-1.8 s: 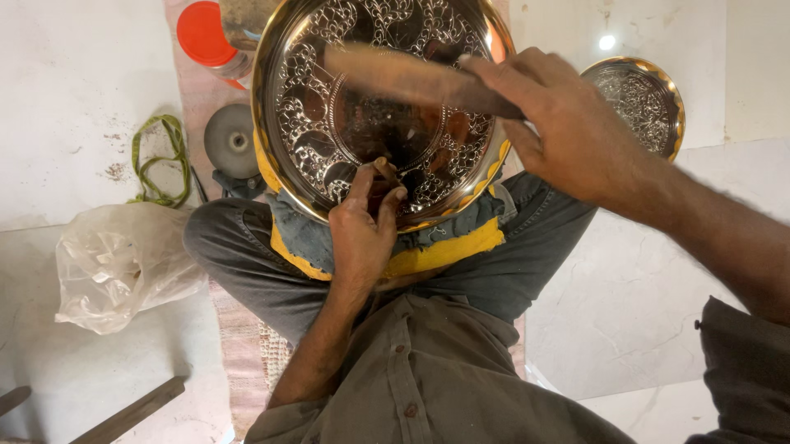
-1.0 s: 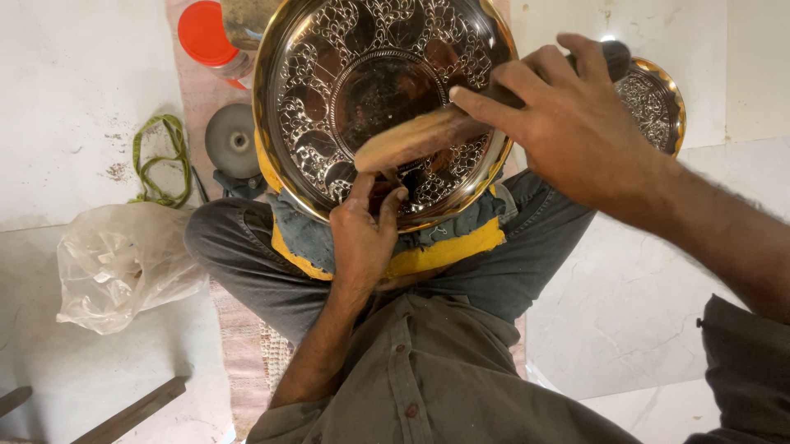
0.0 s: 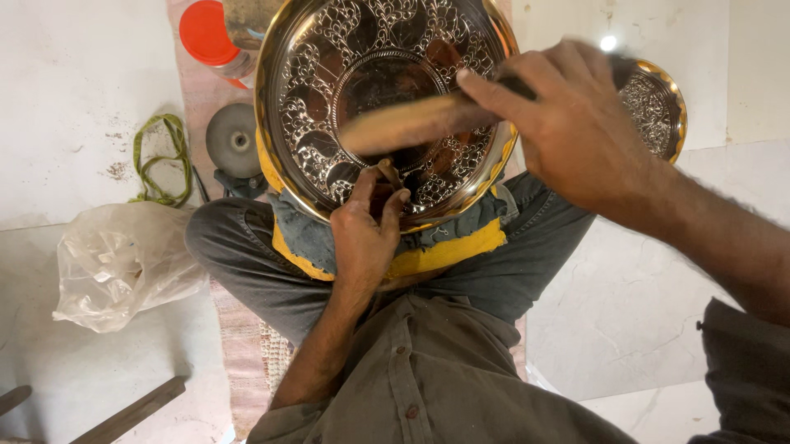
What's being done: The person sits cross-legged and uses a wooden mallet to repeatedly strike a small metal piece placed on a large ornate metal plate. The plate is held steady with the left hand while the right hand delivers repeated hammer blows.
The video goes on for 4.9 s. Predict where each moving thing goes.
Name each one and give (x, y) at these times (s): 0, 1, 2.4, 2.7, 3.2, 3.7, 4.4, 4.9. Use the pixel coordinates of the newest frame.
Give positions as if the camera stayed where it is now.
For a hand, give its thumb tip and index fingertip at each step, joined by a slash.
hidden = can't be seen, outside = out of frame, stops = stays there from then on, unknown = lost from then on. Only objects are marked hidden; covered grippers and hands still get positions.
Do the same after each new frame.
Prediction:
wooden mallet stick: (475, 106) (463, 101) (478, 109) (464, 105) (474, 103) (490, 121) (493, 121) (475, 113)
right hand: (517, 119)/(470, 81) (516, 123)/(474, 77) (527, 125)/(479, 87) (514, 119)/(469, 88) (532, 123)/(494, 78) (533, 148)/(513, 98) (523, 140)/(467, 105) (512, 128)/(465, 94)

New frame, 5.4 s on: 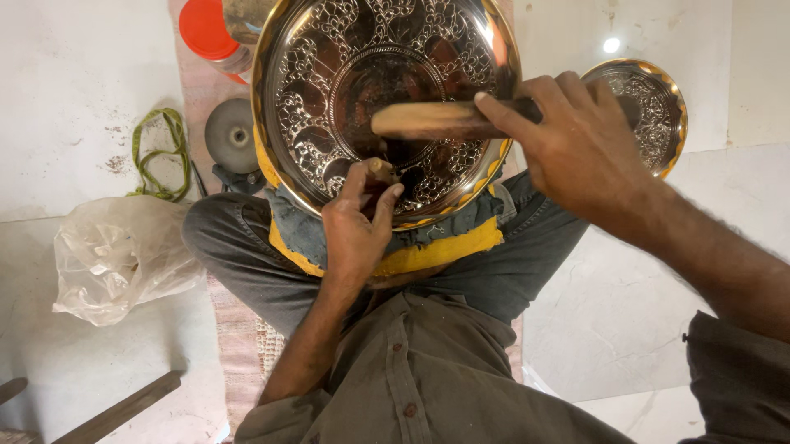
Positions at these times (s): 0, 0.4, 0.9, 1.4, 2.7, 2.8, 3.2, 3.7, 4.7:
wooden mallet stick: (496, 118) (503, 102) (455, 109) (442, 105) (460, 112) (460, 109) (466, 107) (476, 109) (477, 107)
right hand: (530, 135)/(488, 100) (526, 124)/(476, 88) (494, 128)/(433, 91) (504, 119)/(442, 88) (508, 119)/(460, 85) (507, 131)/(466, 77) (515, 118)/(469, 80) (516, 121)/(466, 82) (515, 117)/(470, 77)

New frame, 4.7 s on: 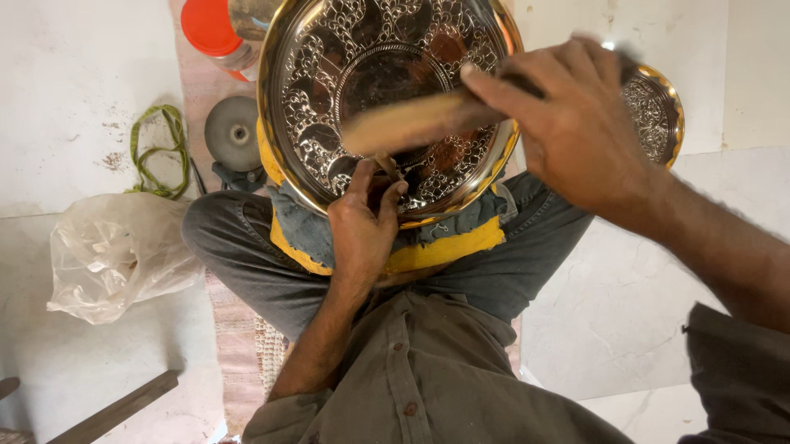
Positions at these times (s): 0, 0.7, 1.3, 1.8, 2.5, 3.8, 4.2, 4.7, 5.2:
right hand: (519, 116)/(476, 75) (516, 113)/(468, 79) (514, 112)/(473, 69) (523, 109)/(480, 73) (526, 124)/(472, 91) (535, 129)/(498, 91) (523, 134)/(489, 97) (521, 122)/(464, 91) (517, 123)/(471, 88)

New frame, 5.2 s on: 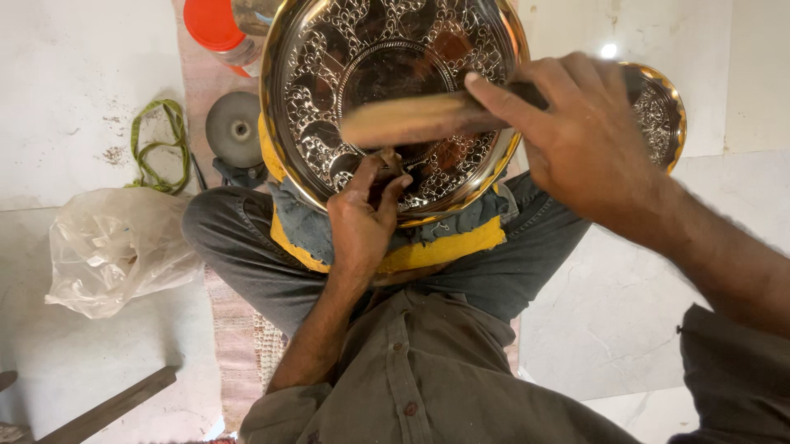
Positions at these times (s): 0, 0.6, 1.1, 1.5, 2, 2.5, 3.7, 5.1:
wooden mallet stick: (484, 109) (467, 94) (470, 99) (492, 114) stops
right hand: (520, 123)/(474, 86) (515, 129)/(476, 83) (520, 133)/(490, 78) (529, 132)/(483, 91) (534, 123)/(493, 79) (528, 122)/(492, 76) (532, 126)/(499, 81) (526, 126)/(497, 72)

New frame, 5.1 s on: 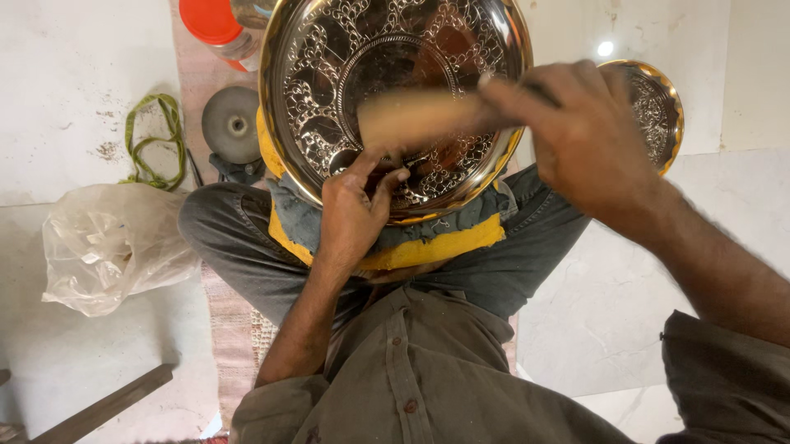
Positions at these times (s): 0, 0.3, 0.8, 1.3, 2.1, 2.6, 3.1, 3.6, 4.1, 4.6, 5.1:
wooden mallet stick: (488, 109) (493, 109) (481, 92) (493, 76) (485, 108) (498, 114) (502, 115) (491, 78) (485, 87) (489, 87) (484, 100)
right hand: (527, 123)/(499, 68) (534, 122)/(497, 76) (524, 122)/(494, 73) (528, 127)/(500, 69) (529, 125)/(500, 73) (537, 126)/(501, 81) (523, 131)/(499, 94) (529, 128)/(502, 66) (520, 129)/(496, 68) (522, 124)/(495, 66) (521, 124)/(503, 65)

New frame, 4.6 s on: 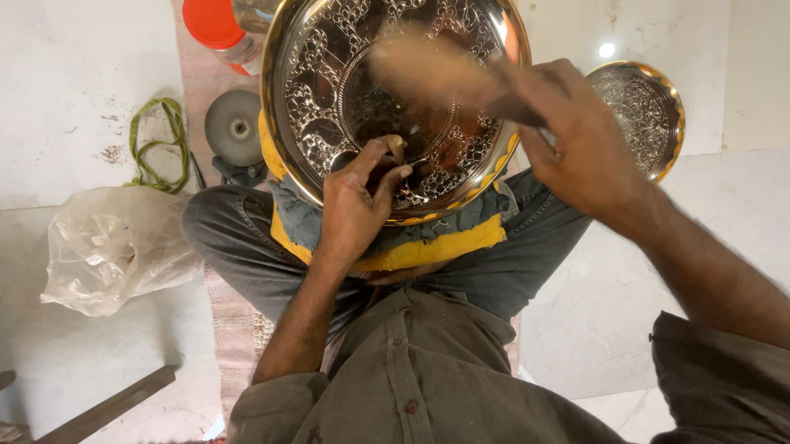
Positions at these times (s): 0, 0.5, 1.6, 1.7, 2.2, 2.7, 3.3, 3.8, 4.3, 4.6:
wooden mallet stick: (488, 89) (483, 102) (481, 104) (490, 93) (489, 98) (497, 118) (498, 96) (496, 114) (538, 183) (535, 214)
small metal punch: (396, 148) (397, 148) (400, 146) (399, 145) (399, 145) (399, 155) (397, 147) (357, 129) (443, 158) (450, 165)
left hand: (400, 170)/(398, 141) (397, 171)/(398, 142) (401, 170)/(400, 142) (402, 170)/(402, 143) (403, 168)/(400, 139) (400, 169)/(398, 137) (400, 170)/(399, 136) (383, 148)/(370, 122) (423, 170)/(453, 154) (424, 181)/(447, 162)
right hand: (521, 125)/(493, 67) (521, 125)/(501, 67) (516, 130)/(495, 77) (515, 130)/(505, 66) (524, 128)/(513, 70) (527, 133)/(507, 77) (526, 131)/(500, 79) (528, 150)/(521, 98) (528, 219)/(556, 175) (522, 241)/(551, 199)

